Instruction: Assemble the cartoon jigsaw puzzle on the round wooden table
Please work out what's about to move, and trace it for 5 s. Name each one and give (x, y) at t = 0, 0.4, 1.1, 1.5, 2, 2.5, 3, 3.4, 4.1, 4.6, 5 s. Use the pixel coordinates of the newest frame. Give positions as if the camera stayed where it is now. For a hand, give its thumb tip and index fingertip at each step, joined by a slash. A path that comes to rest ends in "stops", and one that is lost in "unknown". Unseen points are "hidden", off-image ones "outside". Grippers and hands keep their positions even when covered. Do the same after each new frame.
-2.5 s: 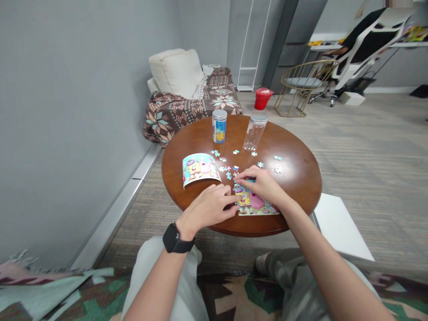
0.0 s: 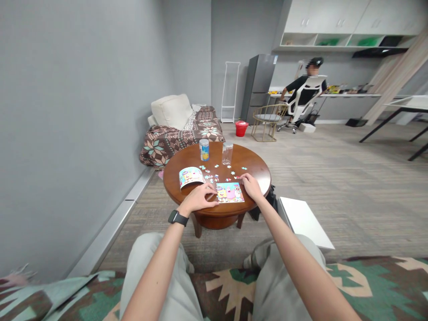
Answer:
greenish jigsaw piece: (244, 176) (244, 176) (244, 176) (244, 176) (243, 178) (243, 178) (242, 177) (241, 177) (221, 186) (214, 191) (214, 191)
left hand: (218, 204)/(218, 195) (216, 204)/(218, 193) (215, 203)/(216, 193) (215, 203)/(216, 193) (216, 205)/(216, 193) (218, 205)/(216, 194) (216, 204)/(216, 194) (216, 203)/(216, 194) (215, 194)/(216, 191) stops
right hand: (245, 178)/(240, 180) (247, 177)/(244, 178) (250, 179)/(249, 176) (246, 177)/(244, 176) (246, 179)/(246, 179) (246, 180)/(248, 180) (244, 178)/(245, 177) (244, 178)/(244, 179) (221, 187)/(221, 188) (218, 186)/(218, 187) (224, 179)/(224, 182)

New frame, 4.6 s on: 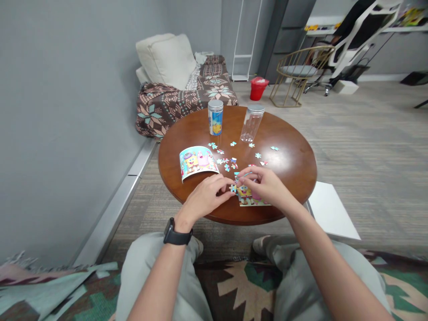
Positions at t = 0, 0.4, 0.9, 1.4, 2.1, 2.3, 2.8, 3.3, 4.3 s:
left hand: (233, 192)/(235, 187) (232, 192)/(234, 186) (225, 188)/(230, 190) stops
right hand: (239, 180)/(238, 180) (248, 170)/(247, 172) (257, 168)/(255, 169) (257, 168)/(255, 170) (258, 169)/(255, 170) (257, 169)/(255, 170) (257, 170)/(254, 170) (259, 166)/(256, 170) (259, 166)/(256, 172)

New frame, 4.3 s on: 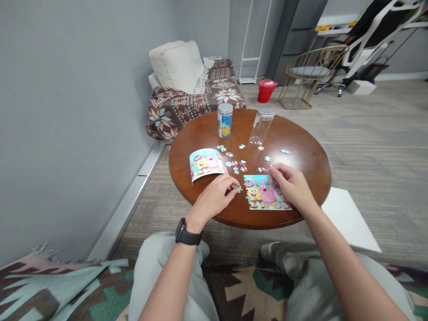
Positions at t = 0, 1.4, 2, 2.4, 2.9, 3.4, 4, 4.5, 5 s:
greenish jigsaw piece: (239, 189) (242, 194) (244, 192) (246, 194) (246, 194) (245, 194) (246, 194) (243, 190) (243, 190)
left hand: (236, 190)/(238, 190) (242, 197)/(241, 191) (243, 193)/(243, 191) (243, 195)/(246, 193) (243, 194)/(245, 195) (242, 195)/(245, 196) (243, 196)/(245, 195) (240, 194)/(242, 188) (237, 189)/(240, 181)
right hand: (270, 169)/(266, 175) (268, 171)/(264, 176) (268, 171)/(264, 176) (267, 171)/(264, 176) (267, 171)/(264, 177) (267, 171)/(264, 177) (266, 171)/(263, 177) (274, 167)/(268, 172) (303, 162)/(296, 164)

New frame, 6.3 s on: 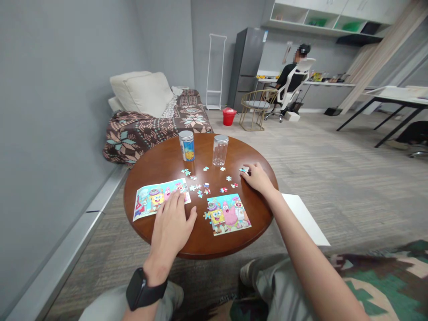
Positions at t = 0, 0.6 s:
light blue jigsaw piece: (244, 169) (236, 182)
right hand: (243, 173)/(242, 168) (235, 184)/(237, 182)

